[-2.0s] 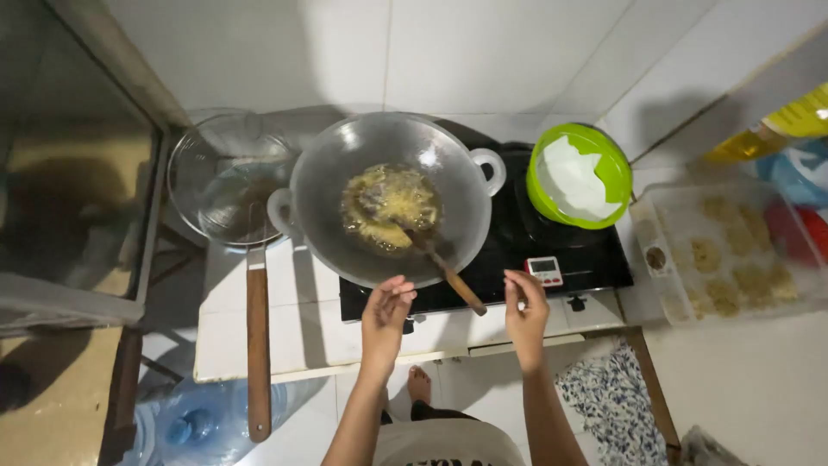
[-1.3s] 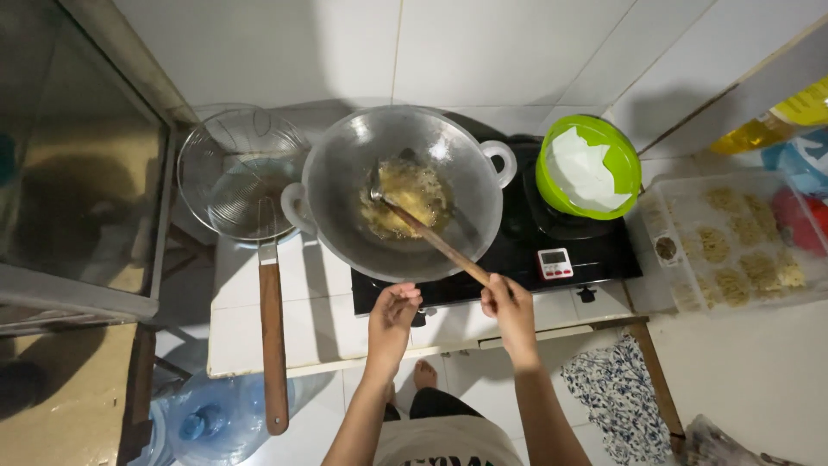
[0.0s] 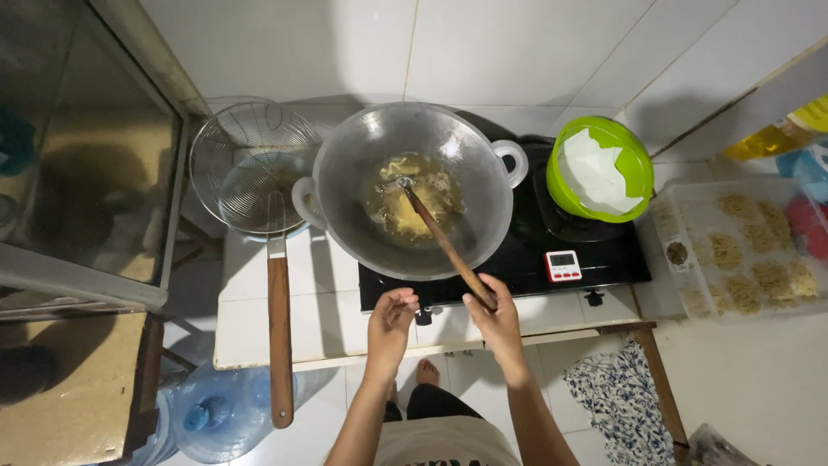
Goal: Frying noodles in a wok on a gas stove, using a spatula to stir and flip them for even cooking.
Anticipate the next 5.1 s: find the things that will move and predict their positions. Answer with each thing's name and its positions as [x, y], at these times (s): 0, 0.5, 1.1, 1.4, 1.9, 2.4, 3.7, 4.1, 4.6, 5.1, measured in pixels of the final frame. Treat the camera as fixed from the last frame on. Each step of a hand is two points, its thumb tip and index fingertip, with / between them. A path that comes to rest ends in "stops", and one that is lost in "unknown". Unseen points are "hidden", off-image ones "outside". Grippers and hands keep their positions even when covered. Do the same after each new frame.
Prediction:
slotted metal spatula with wooden handle: [433, 228] [429, 206] [493, 189] [485, 225] [468, 221] [502, 204] [503, 211] [478, 226] [463, 223] [490, 200]
left hand: [414, 307]/[413, 292] [416, 295]/[415, 284] [420, 287]/[417, 277] [416, 289]/[413, 278] [372, 286]/[366, 278] [389, 291]/[385, 282] [391, 295]/[388, 285] [390, 296]/[388, 285] [391, 292]/[388, 283] [379, 297]/[376, 288]
right hand: [464, 298]/[479, 278] [447, 259]/[447, 239] [525, 228]/[523, 219] [522, 230]/[516, 233] [516, 254]/[508, 251] [519, 245]/[514, 239] [522, 251]/[516, 246] [516, 243]/[505, 242] [508, 257]/[499, 253] [509, 235]/[505, 229]

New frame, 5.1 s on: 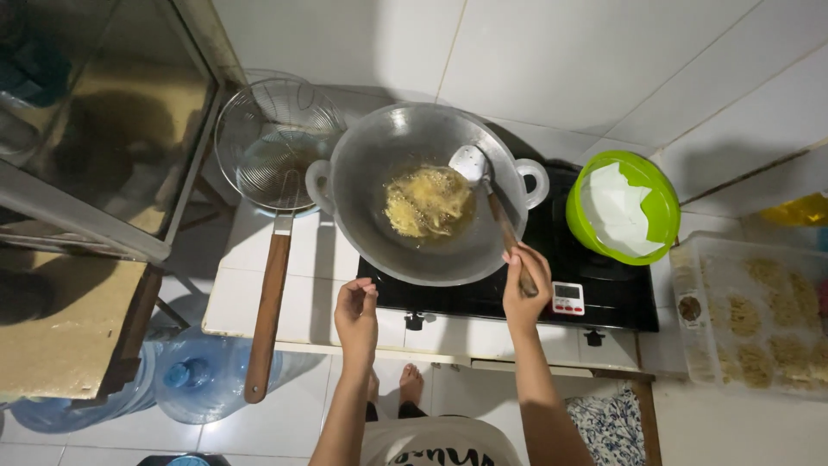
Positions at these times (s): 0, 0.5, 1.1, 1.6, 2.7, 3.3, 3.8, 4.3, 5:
slotted metal spatula with wooden handle: [501, 216] [466, 228] [504, 226] [475, 260] [487, 226] [457, 240] [511, 225] [481, 257] [484, 236]
clump of yellow noodles: [427, 202] [413, 202] [428, 204] [416, 206] [419, 205] [414, 215] [427, 204] [419, 209] [420, 202]
left hand: [372, 292]/[370, 283] [369, 291]/[367, 282] [371, 294]/[370, 283] [370, 293]/[368, 283] [341, 257]/[338, 250] [314, 213]/[304, 201] [310, 208]/[306, 203] [311, 211]/[307, 205] [322, 208]/[317, 206]
right hand: [514, 256]/[511, 248] [505, 255]/[492, 251] [511, 276]/[506, 268] [522, 276]/[505, 272] [515, 260]/[509, 256] [502, 287]/[492, 283] [528, 276]/[521, 270] [534, 279]/[516, 278] [511, 291]/[503, 286]

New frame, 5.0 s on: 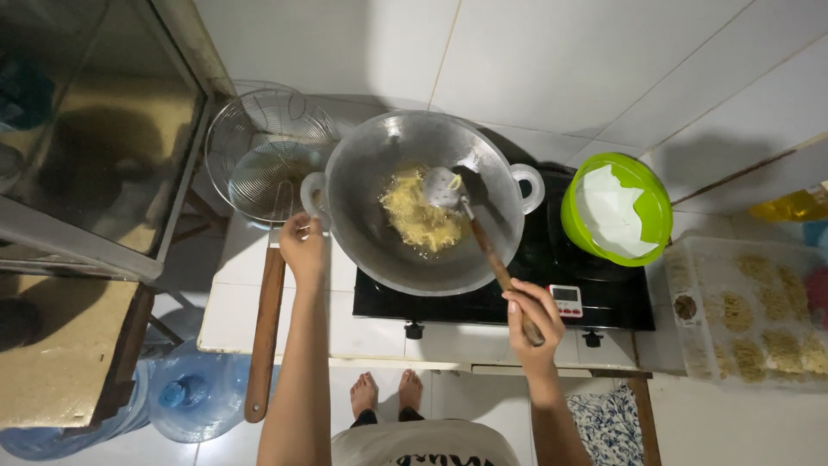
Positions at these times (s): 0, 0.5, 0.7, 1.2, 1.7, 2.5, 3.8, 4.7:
slotted metal spatula with wooden handle: [484, 243] [505, 227] [482, 241] [458, 245] [509, 230] [470, 230] [473, 252] [502, 230]
right hand: [513, 298]/[505, 293] [520, 273]/[513, 268] [512, 265]/[501, 261] [492, 300]/[486, 295] [513, 279]/[509, 275] [503, 263]/[493, 259] [512, 282]/[500, 280] [512, 273]/[508, 270]

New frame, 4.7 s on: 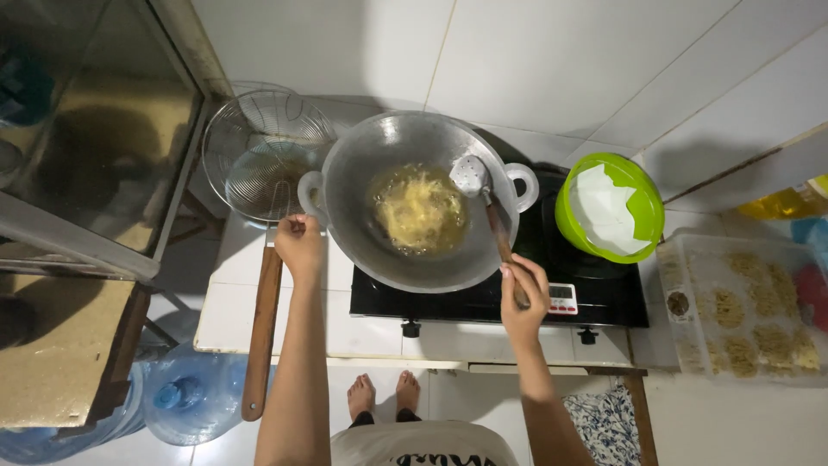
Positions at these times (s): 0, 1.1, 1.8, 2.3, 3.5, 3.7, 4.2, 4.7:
slotted metal spatula with wooden handle: [497, 227] [467, 238] [488, 241] [454, 259] [464, 257] [451, 257] [485, 226] [469, 251]
left hand: [304, 217]/[307, 221] [306, 221]/[302, 220] [302, 227]/[296, 219] [304, 228]/[299, 224] [302, 228]/[297, 222] [301, 228]/[296, 222] [302, 229]/[297, 225] [308, 243]/[305, 237]
right hand: [506, 269]/[502, 266] [482, 293]/[478, 288] [502, 280]/[499, 276] [509, 274]/[492, 277] [510, 276]/[493, 278] [510, 275]/[492, 279] [490, 284]/[487, 279] [514, 274]/[499, 275]

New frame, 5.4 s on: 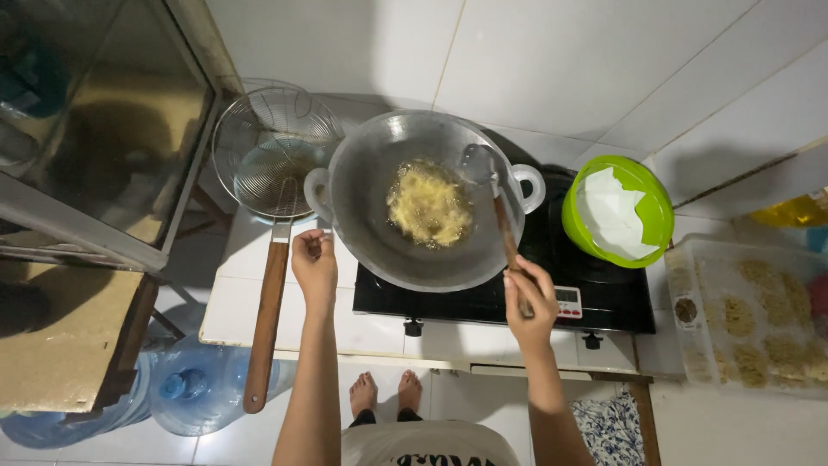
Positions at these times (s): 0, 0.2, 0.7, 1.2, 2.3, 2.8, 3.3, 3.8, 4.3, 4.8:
slotted metal spatula with wooden handle: [503, 225] [499, 229] [488, 226] [487, 235] [500, 224] [503, 235] [496, 236] [480, 245] [482, 247] [489, 250]
wire strainer with wooden handle: [281, 232] [281, 232] [281, 232] [281, 232] [281, 232] [281, 232] [292, 232] [309, 231] stops
left hand: [325, 241]/[321, 233] [325, 247]/[321, 239] [329, 246]/[324, 239] [329, 250]/[325, 243] [332, 253]/[329, 247] [320, 268]/[313, 260] [307, 306]/[287, 299] [356, 298]/[347, 305] [359, 298]/[352, 306] [363, 301]/[361, 315]
right hand: [508, 278]/[504, 273] [508, 273]/[503, 271] [497, 271]/[491, 268] [498, 281]/[491, 278] [501, 273]/[497, 271] [511, 287]/[506, 283] [505, 285]/[498, 283] [500, 294]/[491, 291] stops

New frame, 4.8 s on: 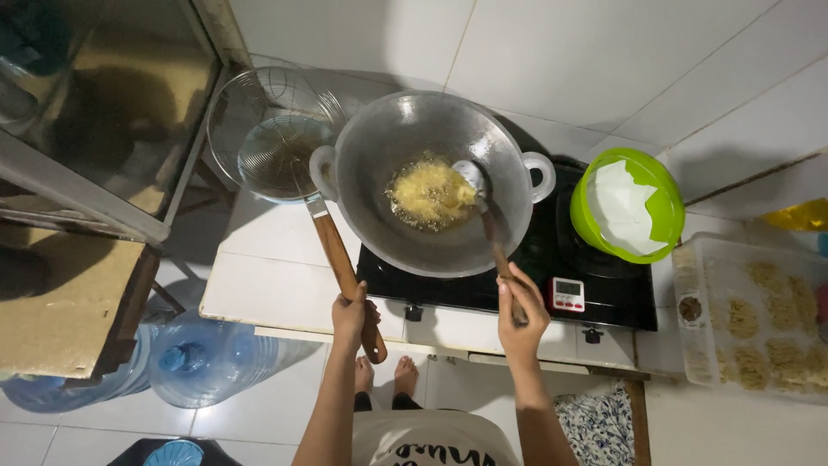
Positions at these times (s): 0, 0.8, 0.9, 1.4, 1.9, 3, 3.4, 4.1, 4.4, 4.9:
slotted metal spatula with wooden handle: [494, 237] [486, 216] [504, 216] [486, 223] [510, 226] [506, 213] [470, 219] [480, 226] [496, 211] [474, 215]
right hand: [504, 284]/[496, 280] [500, 269]/[494, 266] [509, 268]/[504, 265] [502, 276]/[495, 273] [515, 273]/[510, 269] [510, 265]/[505, 262] [484, 267]/[480, 265] [492, 280]/[487, 275] [499, 259]/[494, 255] [494, 272]/[486, 268]

